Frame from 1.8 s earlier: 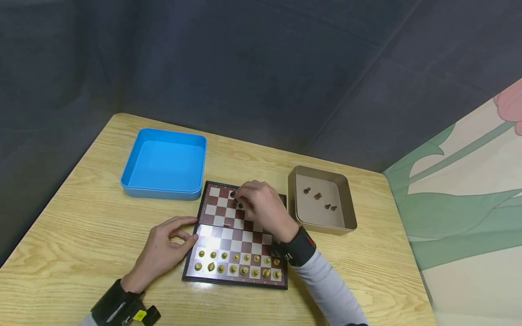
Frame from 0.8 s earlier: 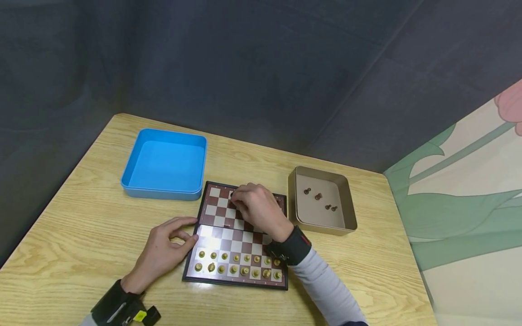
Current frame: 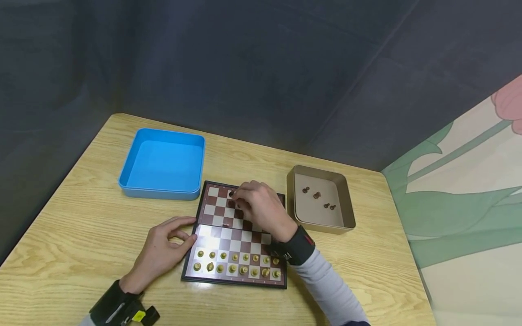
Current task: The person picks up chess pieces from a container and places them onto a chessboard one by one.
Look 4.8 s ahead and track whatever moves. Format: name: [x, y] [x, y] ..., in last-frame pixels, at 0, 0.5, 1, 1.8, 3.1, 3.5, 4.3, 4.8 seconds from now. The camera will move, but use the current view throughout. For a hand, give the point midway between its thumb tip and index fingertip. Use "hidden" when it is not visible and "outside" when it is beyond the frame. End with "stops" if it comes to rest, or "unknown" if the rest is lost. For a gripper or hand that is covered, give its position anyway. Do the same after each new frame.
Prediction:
dark brown chess knight: [316, 195] [316, 195] hidden hidden [318, 195] [317, 193] [310, 189] [295, 185]
right hand: [242, 201] [266, 195] [293, 193] [316, 193] [322, 195] [324, 194] [320, 188] [300, 183]

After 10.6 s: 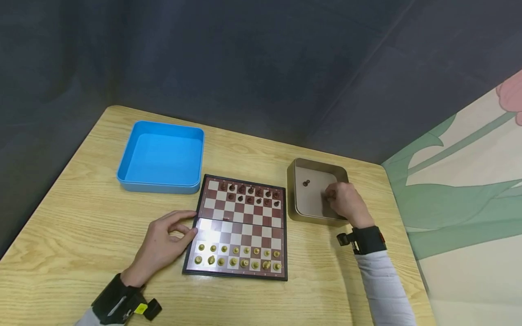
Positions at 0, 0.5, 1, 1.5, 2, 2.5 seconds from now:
dark brown chess pawn: [325, 197] [326, 196] [324, 186] [317, 184] [301, 183] [277, 184]
right hand: [334, 197] [334, 197] [332, 187] [325, 184] [308, 183] [283, 183]

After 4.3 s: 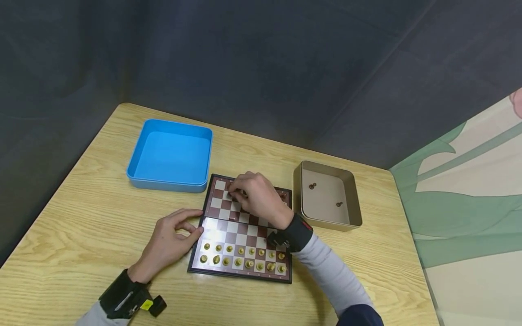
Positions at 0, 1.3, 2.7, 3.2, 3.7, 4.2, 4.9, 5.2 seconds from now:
right hand: [236, 193] [235, 189] [300, 174] [317, 176] [321, 186] [322, 188] [322, 184] [324, 178]

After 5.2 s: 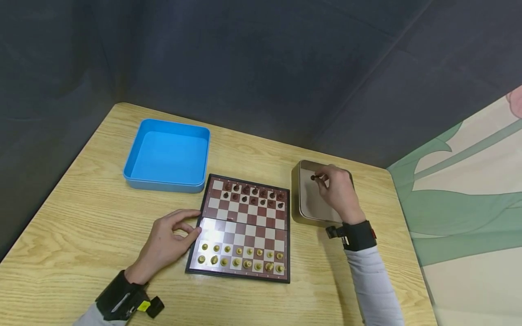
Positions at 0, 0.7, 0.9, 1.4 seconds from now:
dark brown chess rook: [314, 177] [300, 174] [292, 172] [274, 171]
right hand: [322, 178] [308, 173] [301, 172] [282, 172]

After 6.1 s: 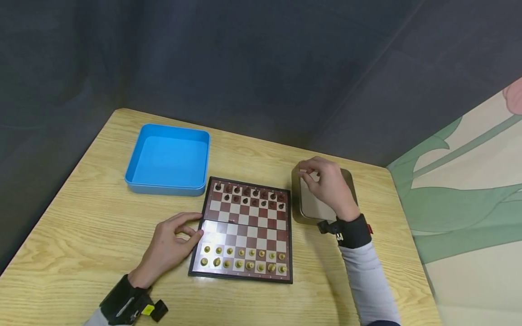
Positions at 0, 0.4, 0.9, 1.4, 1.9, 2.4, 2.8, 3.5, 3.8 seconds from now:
dark brown chess pawn: hidden hidden hidden [336, 202] [336, 202] [335, 201] [328, 194] [297, 184] [276, 183]

